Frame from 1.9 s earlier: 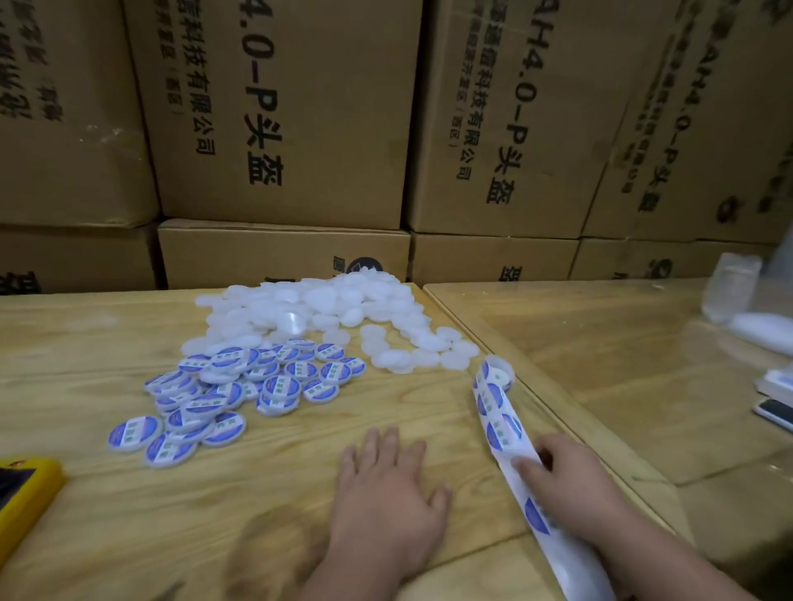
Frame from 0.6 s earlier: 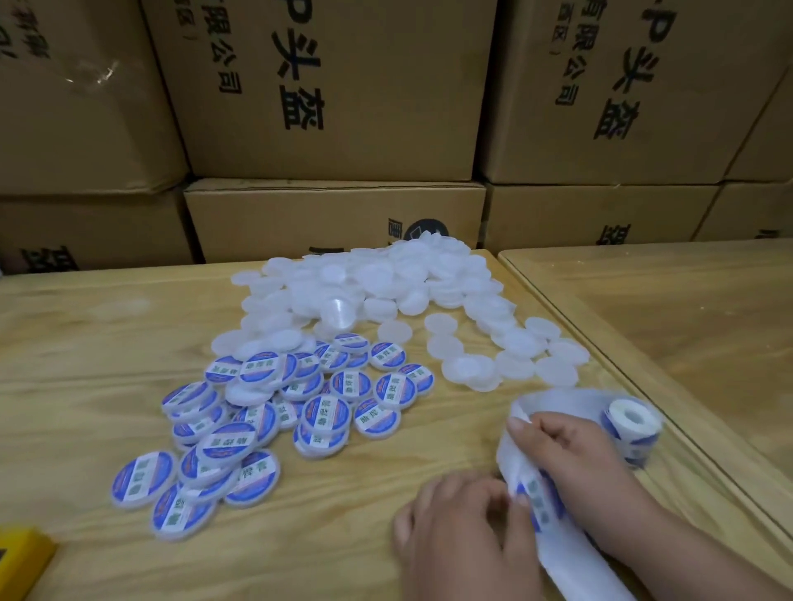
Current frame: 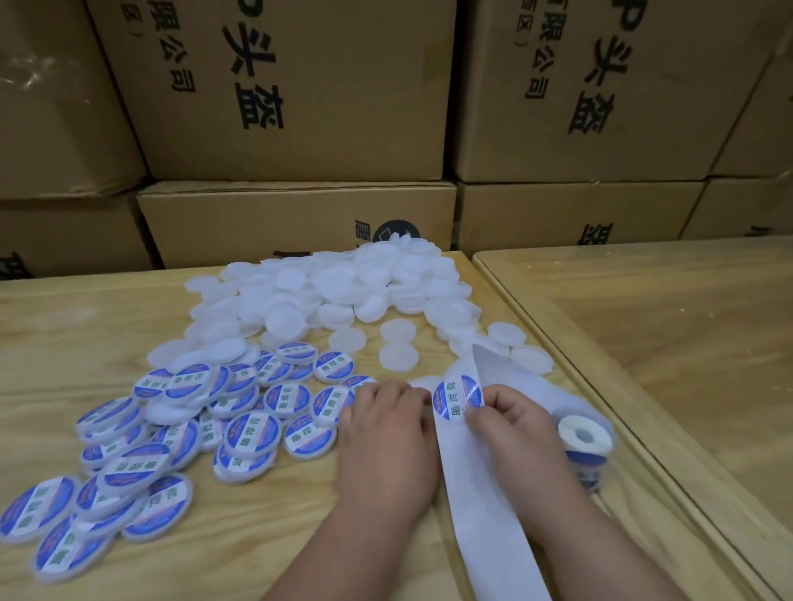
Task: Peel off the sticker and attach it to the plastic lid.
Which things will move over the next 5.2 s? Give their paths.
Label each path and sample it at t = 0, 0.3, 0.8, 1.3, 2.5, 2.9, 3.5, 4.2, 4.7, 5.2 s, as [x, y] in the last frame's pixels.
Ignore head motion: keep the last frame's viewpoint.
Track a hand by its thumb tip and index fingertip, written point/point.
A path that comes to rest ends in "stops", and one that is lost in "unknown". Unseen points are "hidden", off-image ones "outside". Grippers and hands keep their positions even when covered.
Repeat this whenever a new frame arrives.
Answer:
sticker roll with backing strip: [471, 459] [470, 456] [421, 509] [421, 510] [453, 548] [454, 541] [421, 539] stops
translucent plastic lid: [419, 389] [393, 422] [357, 447] [356, 444] [345, 429] [344, 427] [354, 424] [364, 429] [376, 437] [376, 440]
round blue sticker: [457, 397] [461, 403] [398, 425] [384, 439] [389, 440] [388, 432] [425, 416] [386, 446] [376, 447] [374, 450]
left hand: [434, 413]/[432, 404] [409, 440]/[398, 450] [397, 442]/[390, 417] [389, 433]/[394, 422] [374, 417]/[390, 408] [373, 411]/[392, 408] [329, 386]/[360, 384] [353, 421]/[382, 395] [367, 439]/[393, 404] [374, 428]/[398, 408]
right hand: [466, 414]/[458, 421] [472, 422]/[469, 437] [397, 438]/[398, 446] [415, 449]/[392, 433] [416, 425]/[416, 416] [417, 432]/[417, 433] [452, 417]/[458, 430] [414, 444]/[419, 453] [405, 444]/[400, 457] [402, 437]/[403, 457]

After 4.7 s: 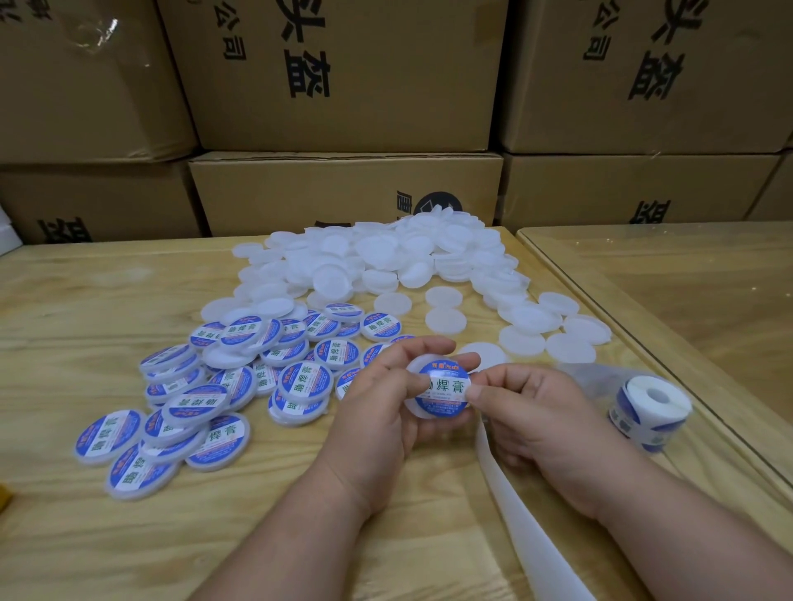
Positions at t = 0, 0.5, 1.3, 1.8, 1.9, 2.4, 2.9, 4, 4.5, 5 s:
sticker roll with backing strip: [494, 477] [494, 477] [501, 464] [494, 458] [494, 456] [508, 455] [518, 456] [506, 452] [506, 454] [495, 456]
translucent plastic lid: [434, 385] [436, 387] [396, 362] [329, 347] [328, 337] [342, 339] stops
round blue sticker: [442, 387] [439, 390] [396, 362] hidden hidden hidden hidden hidden hidden hidden
translucent plastic lid: [486, 357] [486, 357] [486, 357] [486, 357] [486, 357] [486, 357] [491, 374] [453, 390] [450, 399] [444, 397]
round blue sticker: hidden hidden hidden hidden hidden hidden [513, 420] [488, 396] [486, 385] [476, 388]
left hand: [428, 384]/[453, 352] [436, 373]/[462, 352] [403, 333]/[408, 321] [357, 340]/[278, 316] [352, 339]/[268, 318] [490, 416]/[498, 357] [482, 413]/[502, 370] [460, 386]/[487, 374] [495, 396]/[486, 361] [479, 387]/[477, 363]
right hand: [467, 391]/[460, 406] [460, 388]/[462, 407] [493, 374]/[479, 363] [509, 366]/[498, 364] [507, 366]/[497, 364] [523, 353]/[523, 362] [511, 367]/[526, 387] [490, 368]/[494, 351] [491, 373]/[485, 346] [479, 393]/[467, 351]

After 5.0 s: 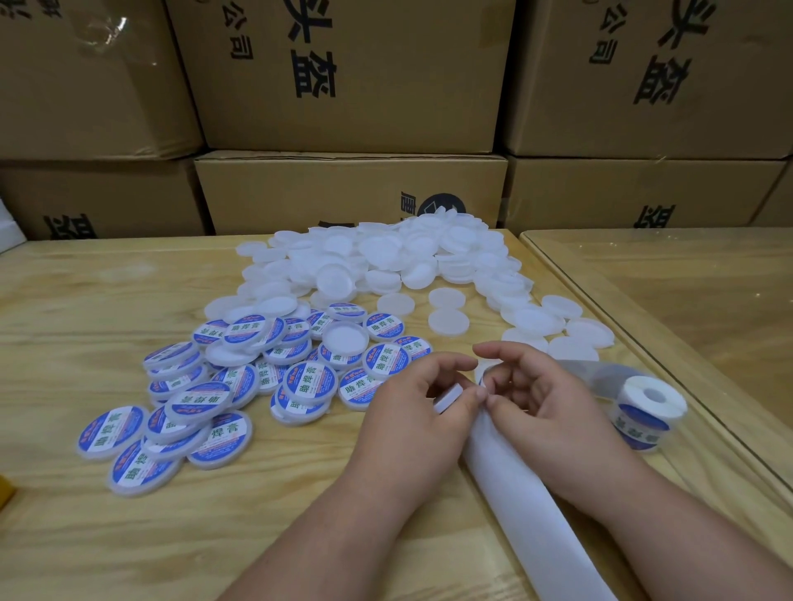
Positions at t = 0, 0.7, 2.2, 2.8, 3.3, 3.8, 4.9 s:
sticker roll with backing strip: [498, 459] [497, 452] [525, 466] [522, 490] [522, 490] [520, 491] [538, 479]
translucent plastic lid: [447, 398] [405, 378] [416, 373] [429, 371] [438, 377] [432, 371] [305, 355]
round blue sticker: [478, 390] [445, 369] [493, 342] [447, 382] [443, 379] [436, 372] [305, 355]
left hand: [481, 389]/[480, 365] [426, 365]/[445, 354] [430, 354]/[428, 340] [417, 379]/[444, 338] [423, 360]/[450, 341] [447, 373]/[447, 341] [376, 342]/[315, 295]
right hand: [481, 395]/[470, 352] [494, 401]/[473, 358] [514, 356]/[529, 374] [507, 372]/[461, 394] [509, 373]/[457, 393] [510, 370]/[453, 388] [516, 370]/[500, 378]

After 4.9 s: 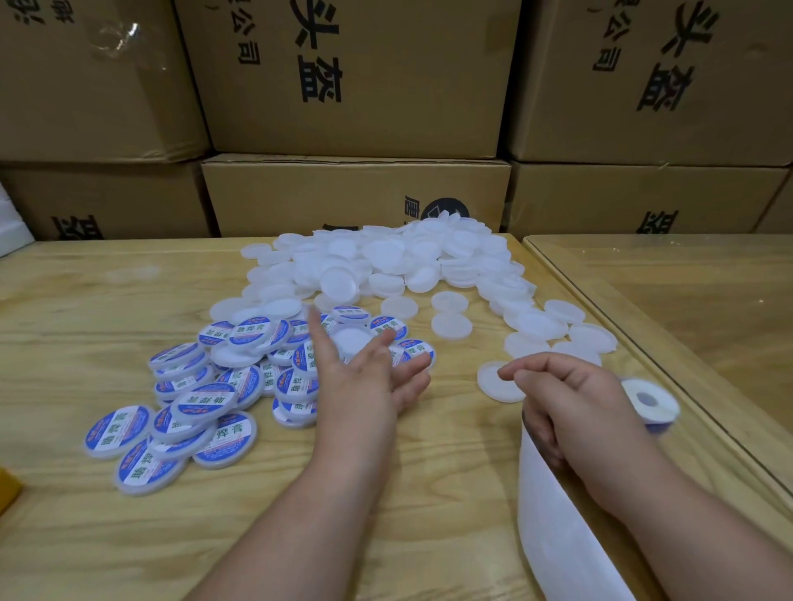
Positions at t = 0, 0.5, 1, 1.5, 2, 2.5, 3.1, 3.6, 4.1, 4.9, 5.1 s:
sticker roll with backing strip: [540, 483] [547, 477] [539, 478] [512, 455] [506, 456] [507, 465] [504, 461] [498, 451] [529, 470] [529, 484] [532, 486]
translucent plastic lid: [501, 382] [504, 394] [433, 361] [443, 388] [450, 395] [452, 396] [438, 388] [410, 374] [397, 370] [415, 375] [423, 386]
round blue sticker: hidden [529, 434] [520, 432] [497, 393] [481, 400] [483, 405] [474, 399] [453, 388] [450, 374] [469, 380] [482, 361]
left hand: [380, 345]/[321, 298] [500, 435]/[515, 370] [448, 349]/[454, 376] [502, 397]/[476, 371] [479, 392]/[480, 373] [486, 394]/[480, 378] [458, 389]/[464, 370] [433, 375]/[435, 350] [423, 372]/[426, 345] [441, 381]/[444, 360] [429, 360]/[440, 350]
right hand: [519, 374]/[504, 382] [515, 376]/[507, 394] [510, 401]/[509, 394] [495, 373]/[498, 360] [484, 399]/[486, 363] [496, 412]/[479, 362] [489, 400]/[478, 367] [499, 379]/[498, 358] [497, 391]/[499, 370] [487, 395]/[493, 386] [492, 381]/[502, 380]

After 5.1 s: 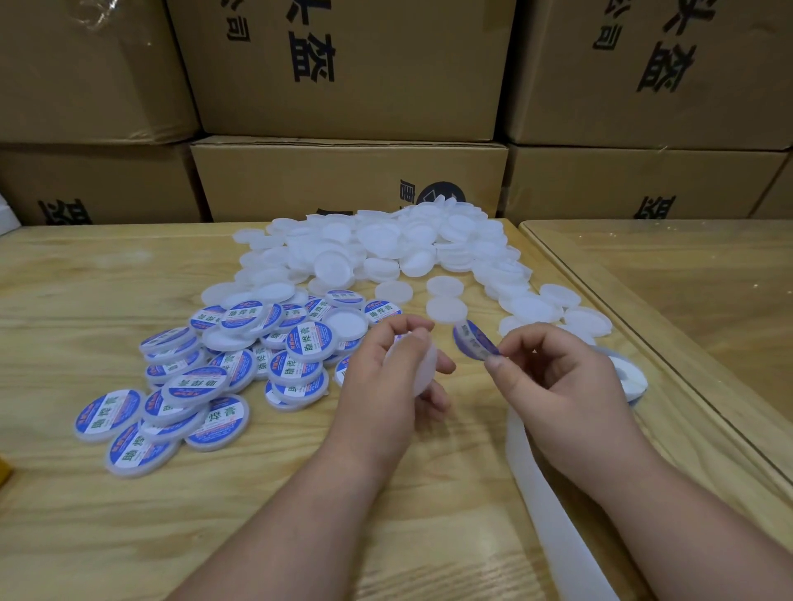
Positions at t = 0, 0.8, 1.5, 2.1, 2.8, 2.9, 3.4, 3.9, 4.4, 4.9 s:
sticker roll with backing strip: [524, 465] [515, 485] [515, 485] [519, 485] [548, 469] [550, 474] [550, 473] [569, 469] [564, 457] [561, 462]
translucent plastic lid: [415, 364] [424, 357] [435, 362] [416, 349] [388, 371] [384, 375] [362, 392] stops
round blue sticker: [476, 342] [441, 364] [444, 362] [417, 350] hidden hidden hidden hidden hidden hidden
left hand: [422, 341]/[434, 332] [421, 356]/[447, 331] [429, 311]/[459, 329] [452, 350]/[430, 319] [356, 312]/[280, 296] [359, 309]/[278, 291] [501, 413]/[506, 349] [467, 330]/[444, 281] [579, 353]/[593, 293] [551, 365]/[551, 332]
right hand: [486, 362]/[496, 361] [513, 382]/[453, 373] [513, 386]/[448, 377] [528, 375]/[448, 366] [555, 338]/[501, 336] [537, 352]/[496, 355] [511, 374]/[519, 401] [556, 371]/[561, 397] [553, 365]/[549, 383] [550, 376]/[553, 392]

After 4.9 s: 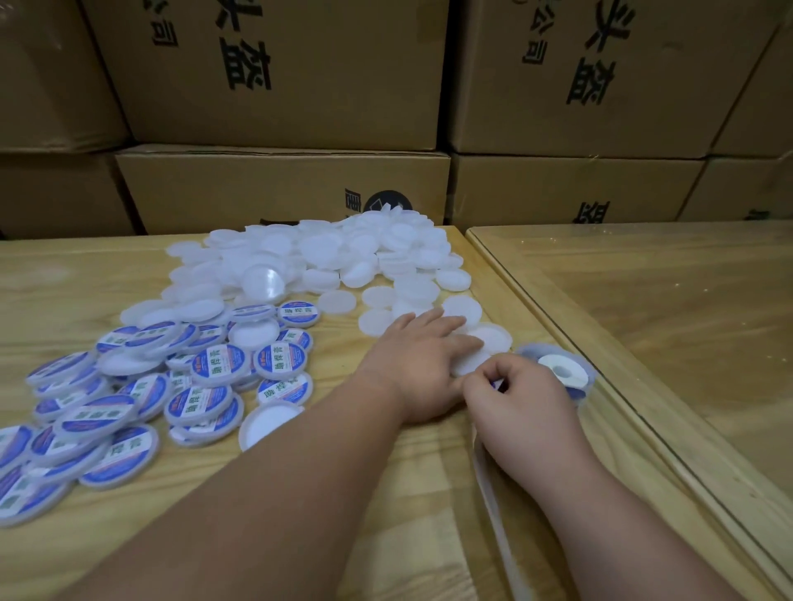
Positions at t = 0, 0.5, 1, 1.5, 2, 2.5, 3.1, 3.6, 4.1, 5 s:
sticker roll with backing strip: [483, 471] [450, 463] [447, 445] [458, 432] [457, 428] [468, 444] [432, 437] [429, 431] [430, 438] [434, 431]
translucent plastic lid: hidden hidden [389, 401] [358, 356] [327, 346] [411, 390] [378, 366] [333, 349] [346, 355] [355, 364]
round blue sticker: hidden [443, 423] [428, 397] [436, 374] [436, 375] [447, 387] [407, 368] [383, 349] [400, 358] [421, 330]
left hand: [477, 372]/[484, 339] [418, 396]/[422, 361] [404, 402]/[409, 360] [365, 334]/[383, 321] [340, 305]/[359, 318] [471, 407]/[440, 386] [403, 358]/[405, 343] [358, 343]/[369, 330] [374, 350]/[387, 341] [346, 345]/[366, 327]
right hand: [474, 384]/[476, 400] [453, 395]/[438, 391] [434, 366]/[433, 348] [447, 358]/[434, 336] [444, 360]/[434, 337] [449, 367]/[440, 327] [425, 389]/[410, 332] [432, 367]/[422, 339] [418, 367]/[419, 353] [436, 353]/[438, 356]

